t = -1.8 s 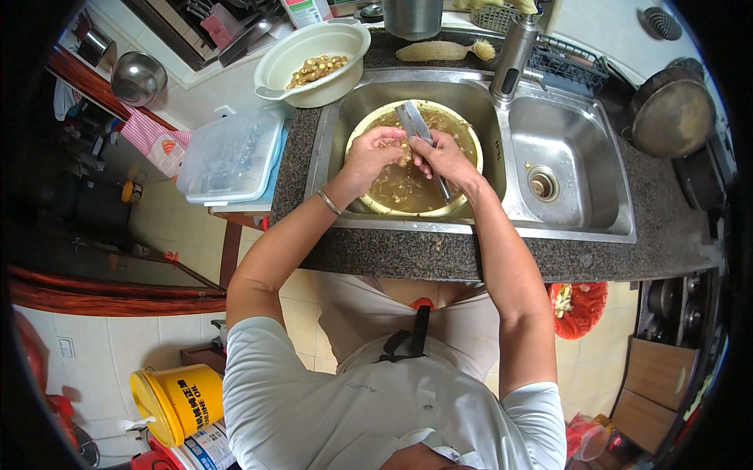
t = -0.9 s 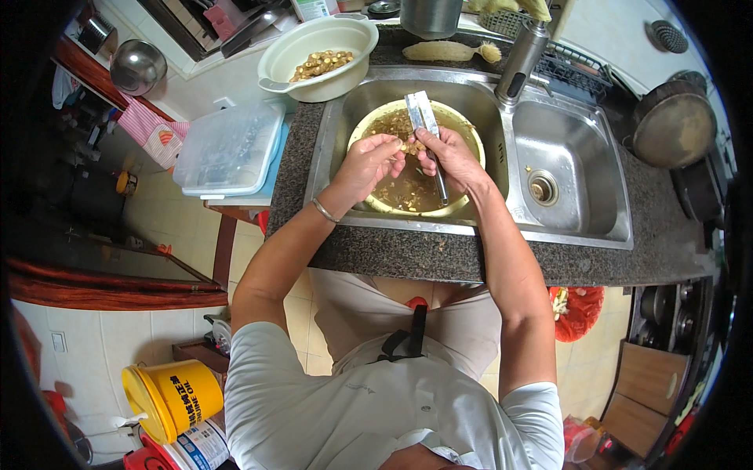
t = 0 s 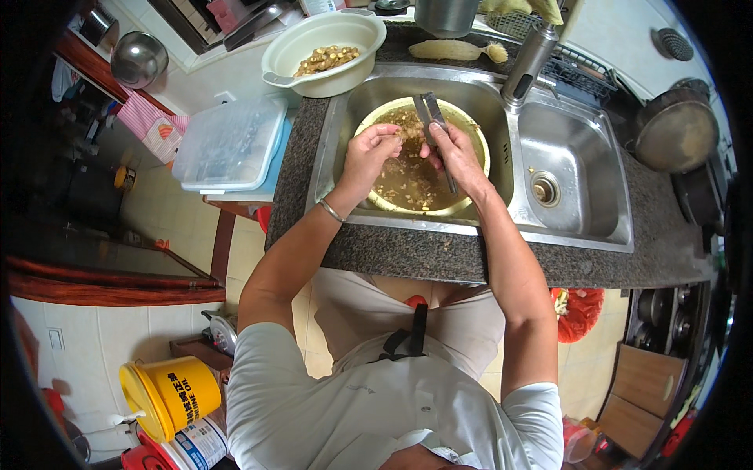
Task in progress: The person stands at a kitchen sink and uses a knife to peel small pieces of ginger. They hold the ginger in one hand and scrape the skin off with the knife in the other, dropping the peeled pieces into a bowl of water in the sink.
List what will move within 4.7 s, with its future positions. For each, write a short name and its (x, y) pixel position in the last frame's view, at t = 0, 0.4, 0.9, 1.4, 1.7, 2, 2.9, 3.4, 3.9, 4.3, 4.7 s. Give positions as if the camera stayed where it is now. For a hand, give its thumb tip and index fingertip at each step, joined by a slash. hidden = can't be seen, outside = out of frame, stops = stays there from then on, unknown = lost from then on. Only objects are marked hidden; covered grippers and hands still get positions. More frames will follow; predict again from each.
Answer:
metal peeling knife: (434, 123) (427, 128) (419, 134) (416, 136) (415, 131) (405, 141) (437, 126) (429, 144) (426, 145) (426, 143) (434, 138)
small piece of ginger: (402, 135) (401, 129) (398, 135) (399, 140) (395, 141) (393, 147) (402, 144) (416, 151) (412, 153) (415, 153) (420, 149)
left hand: (397, 139)/(399, 131) (391, 137)/(394, 129) (392, 136)/(396, 132) (390, 138)/(397, 131) (386, 137)/(396, 132) (388, 139)/(401, 130) (395, 139)/(398, 129) (411, 145)/(412, 134) (413, 144)/(411, 140) (415, 142)/(416, 142) (411, 134)/(419, 139)
right hand: (432, 126)/(427, 139) (426, 137)/(426, 145) (423, 145)/(427, 143) (421, 147)/(427, 146) (422, 143)/(427, 141) (414, 152)/(422, 151) (437, 138)/(442, 140) (430, 155)/(432, 147) (434, 159)/(431, 144) (433, 161)/(433, 148) (442, 159)/(441, 140)

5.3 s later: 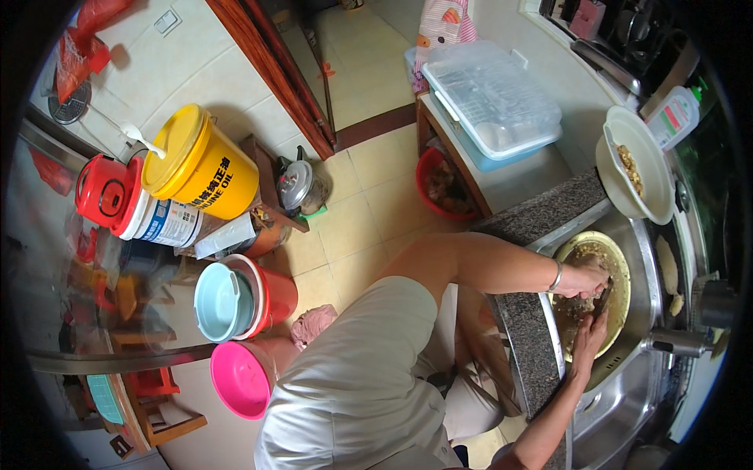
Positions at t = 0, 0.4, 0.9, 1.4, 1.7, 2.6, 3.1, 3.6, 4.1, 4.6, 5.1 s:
right hand: (591, 317)/(601, 306) (594, 317)/(596, 308) (589, 320)/(601, 307) (588, 320)/(597, 309) (587, 320)/(600, 309) (586, 319)/(597, 308) (587, 319)/(595, 310) (586, 319)/(592, 313) (584, 319)/(594, 310) (584, 319)/(591, 312) (585, 319)/(588, 315)

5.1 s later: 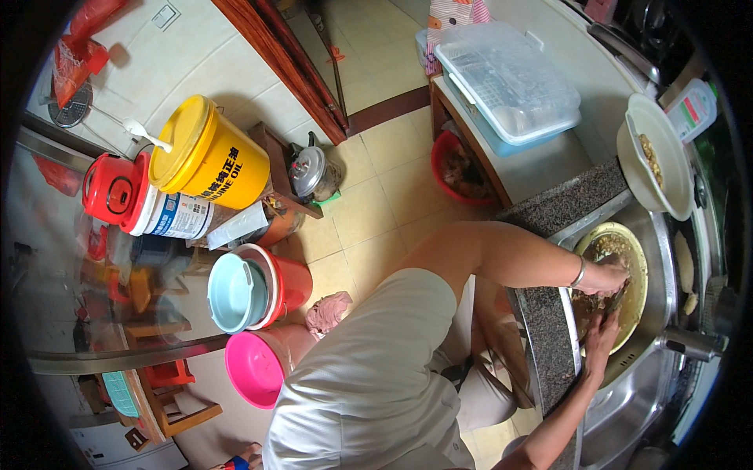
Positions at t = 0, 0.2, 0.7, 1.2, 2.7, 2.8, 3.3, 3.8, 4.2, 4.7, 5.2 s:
metal peeling knife: (615, 302) (615, 302) (615, 304) (615, 304) (613, 304) (613, 304) (614, 303) (610, 306) (599, 299) (587, 305) (589, 310)
left hand: (621, 276)/(620, 285) (623, 278)/(620, 285) (625, 282)/(621, 284) (623, 281)/(620, 283) (626, 277)/(622, 282) (627, 281)/(621, 282) (621, 281)/(620, 281) (623, 281)/(618, 286) (613, 280)/(619, 269) (611, 286)/(615, 276) (580, 269)/(581, 264)
right hand: (601, 314)/(605, 309) (602, 313)/(606, 309) (599, 315)/(606, 306) (601, 314)/(607, 306) (601, 314)/(611, 302) (600, 314)/(610, 302) (600, 316)/(607, 305) (597, 317)/(608, 303) (590, 317)/(596, 311) (581, 313)/(584, 306) (583, 314)/(587, 312)

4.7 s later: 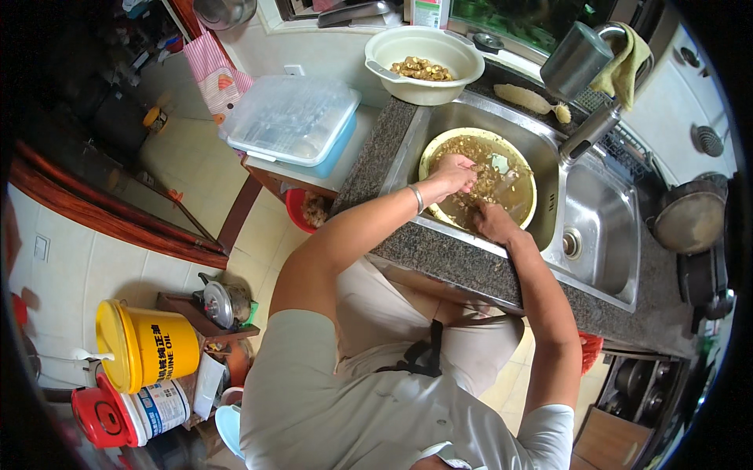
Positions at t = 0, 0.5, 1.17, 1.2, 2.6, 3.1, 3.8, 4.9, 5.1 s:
metal peeling knife: (476, 207) (486, 207) (491, 186) (492, 185) (489, 165) (495, 163) (490, 159) hidden hidden
small piece of ginger: hidden hidden (463, 168) (465, 168) (476, 178) (465, 169) (465, 182) (436, 170) (431, 174)
left hand: (475, 177)/(474, 168) (448, 191)/(447, 187) (461, 172)/(463, 165) (462, 171)/(464, 165) (473, 176)/(471, 177) (462, 158)/(471, 163) (475, 175)/(474, 176) (439, 159)/(448, 155) (431, 165)/(436, 160)
right hand: (477, 217)/(476, 210) (483, 215)/(487, 210) (499, 196)/(505, 188) (500, 194)/(506, 186) (487, 181)/(489, 174) (492, 177)/(493, 170) (487, 175)/(489, 169) (485, 216)/(478, 209) (484, 214)/(478, 206)

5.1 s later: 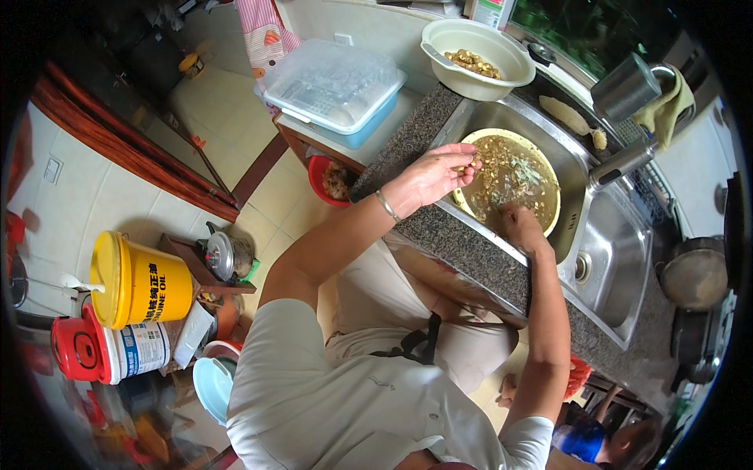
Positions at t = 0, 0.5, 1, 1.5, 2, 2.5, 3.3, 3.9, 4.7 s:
metal peeling knife: hidden (509, 182) (484, 167) (501, 166) (479, 169) (488, 165) (504, 180) (477, 170) (486, 170)
small piece of ginger: (467, 166) (463, 177) (472, 186) (469, 167) (471, 185) (470, 175) (468, 167) (466, 187) (474, 178)
left hand: (469, 156)/(475, 153) (470, 163)/(472, 164) (477, 173)/(480, 174) (465, 158)/(473, 161) (468, 172)/(475, 172) (462, 168)/(470, 165) (461, 160)/(471, 167) (472, 173)/(476, 176) (468, 174)/(476, 176)
right hand: (507, 218)/(502, 210) (510, 188)/(511, 175) (494, 192)/(496, 180) (510, 187)/(510, 176) (495, 190)/(495, 178) (499, 190)/(500, 177) (509, 186)/(508, 176) (492, 192)/(491, 180) (501, 186)/(498, 177)

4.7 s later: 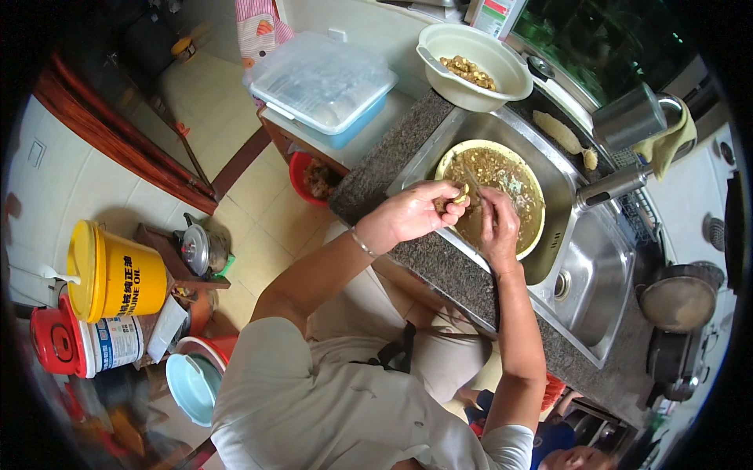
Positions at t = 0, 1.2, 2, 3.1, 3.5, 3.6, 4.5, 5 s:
small piece of ginger: (460, 193) (442, 187) (451, 200) (450, 184) (459, 196) (464, 194) (452, 186) (452, 188)
left hand: (454, 188)/(462, 191) (436, 183)/(446, 182) (449, 188)/(459, 196) (442, 175)/(453, 182) (455, 183)/(463, 188) (458, 184)/(466, 189) (445, 182)/(458, 184) (449, 185)/(460, 186)
right hand: (487, 202)/(485, 192) (485, 202)/(485, 191) (472, 208)/(474, 197) (488, 204)/(490, 194) (476, 207)/(479, 196) (478, 207)/(482, 196) (491, 203)/(494, 194) (484, 206)/(486, 197)

